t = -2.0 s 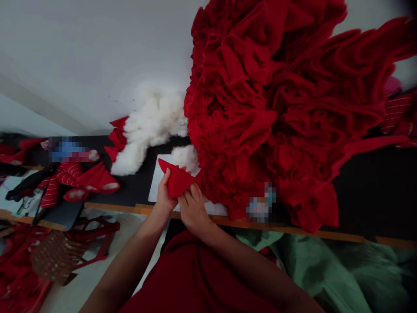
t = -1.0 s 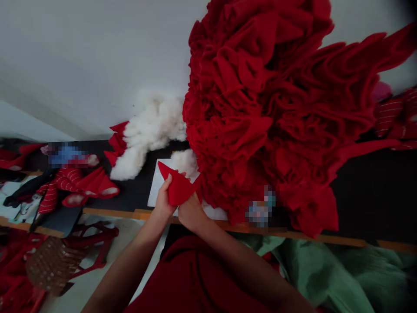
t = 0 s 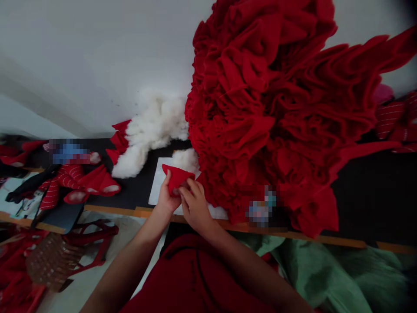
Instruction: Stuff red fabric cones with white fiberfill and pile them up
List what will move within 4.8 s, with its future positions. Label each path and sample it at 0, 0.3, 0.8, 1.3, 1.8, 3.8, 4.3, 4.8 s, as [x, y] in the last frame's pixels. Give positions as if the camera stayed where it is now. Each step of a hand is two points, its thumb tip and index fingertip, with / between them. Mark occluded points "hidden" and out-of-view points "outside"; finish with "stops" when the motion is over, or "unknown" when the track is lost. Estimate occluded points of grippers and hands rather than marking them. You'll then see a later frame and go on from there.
red fabric cone: [178, 178] [179, 180] [179, 182] [158, 181] [150, 173] [178, 171] [173, 174] [174, 176]
white fiberfill tuft: [186, 159] [186, 159] [186, 159] [186, 159] [189, 161] [185, 176] [180, 175] [175, 182]
left hand: [172, 172]/[181, 171] [171, 173]/[180, 174] [171, 173]/[182, 174] [144, 172]/[154, 171] [136, 164]/[147, 162] [171, 161]/[179, 164] [166, 163]/[175, 165] [170, 166]/[178, 168]
right hand: [184, 196]/[175, 189] [183, 198]/[173, 193] [189, 194]/[183, 186] [184, 173]/[176, 167] [181, 165]/[178, 167] [191, 179]/[186, 180] [189, 173]/[190, 170] [183, 181]/[178, 175]

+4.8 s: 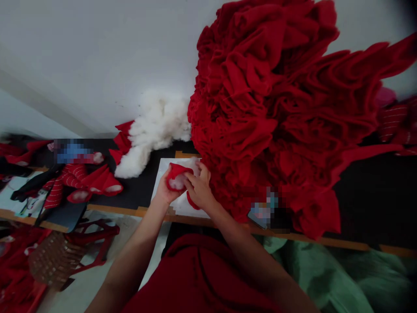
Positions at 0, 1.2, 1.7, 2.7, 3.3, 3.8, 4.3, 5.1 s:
left hand: [173, 166]/[181, 168] [182, 180]/[181, 172] [174, 174]/[173, 169] [170, 168]/[175, 167] [171, 169]/[172, 165] [171, 170]/[172, 165] [162, 168]/[171, 168] [172, 174]/[181, 173]
right hand: [186, 181]/[182, 175] [193, 176]/[191, 172] [194, 178]/[192, 173] [184, 184]/[179, 178] [186, 188]/[176, 183] [183, 187]/[173, 178] [182, 190]/[177, 176] [182, 191]/[177, 181]

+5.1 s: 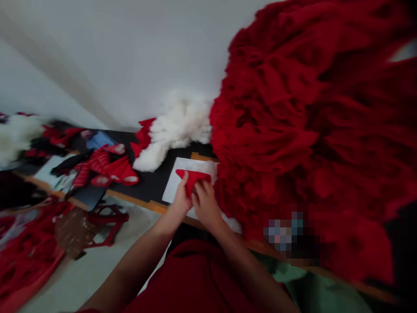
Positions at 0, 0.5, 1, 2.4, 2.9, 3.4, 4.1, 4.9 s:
red fabric cone: [194, 180] [158, 192] [133, 171] stops
red fabric cone: [207, 201] [207, 201] [206, 195] hidden [213, 187] [197, 155] [197, 155] [193, 160]
left hand: [189, 174]/[198, 175] [155, 183]/[155, 185] unknown
right hand: [197, 193]/[193, 182] [198, 208]/[194, 204] [203, 201]/[200, 193] unknown

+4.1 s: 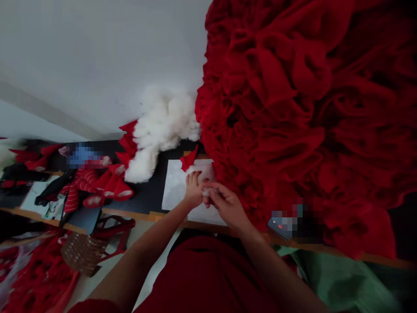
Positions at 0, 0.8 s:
red fabric cone: [189, 160] [185, 168]
left hand: [205, 190]/[205, 179] [179, 161]/[182, 158]
right hand: [209, 190]/[203, 186] [192, 183]/[189, 180]

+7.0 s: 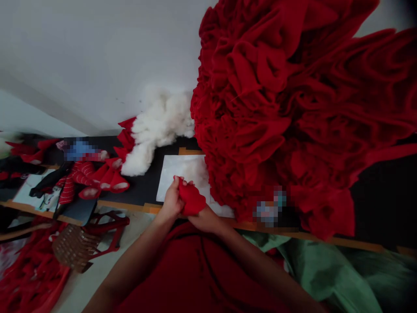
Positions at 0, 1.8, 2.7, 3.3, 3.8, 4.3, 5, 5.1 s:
red fabric cone: [191, 197] [175, 189] stops
small white fiberfill clump: hidden [178, 148] [176, 148] [188, 151] [189, 154] [186, 150] stops
thin white fiberfill wad: [194, 170] [194, 165] [194, 175] [191, 169] [192, 169] [199, 172] [195, 186] [194, 190]
left hand: [178, 175]/[182, 180] [177, 159]/[171, 149] unknown
right hand: [182, 212]/[179, 191] [197, 169]/[202, 164] [197, 180]/[195, 172] [195, 176]/[189, 160] [195, 172]/[193, 166] [199, 177]/[200, 169] [200, 190]/[202, 186] [197, 196]/[198, 190]

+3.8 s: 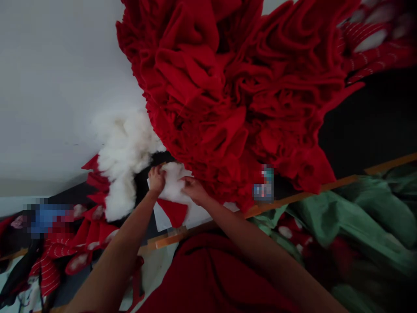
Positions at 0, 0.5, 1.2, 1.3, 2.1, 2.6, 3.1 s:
red fabric cone: [175, 212] [175, 212] [175, 212] [175, 212] [173, 210] [173, 212] [169, 220]
thin white fiberfill wad: [178, 188] [186, 188] [188, 204] [189, 210] [187, 224] [183, 221] hidden
left hand: [163, 175]/[166, 171] [188, 197]/[187, 185] [189, 210]/[185, 208] [190, 211]/[187, 211] [174, 220]/[173, 212] [177, 217]/[178, 210] [151, 220]/[158, 213]
right hand: [183, 188]/[178, 184] [189, 193]/[187, 182] [196, 205]/[196, 199] [195, 213]/[194, 205] [187, 218]/[187, 214] [180, 214]/[176, 216] [173, 224]/[163, 216]

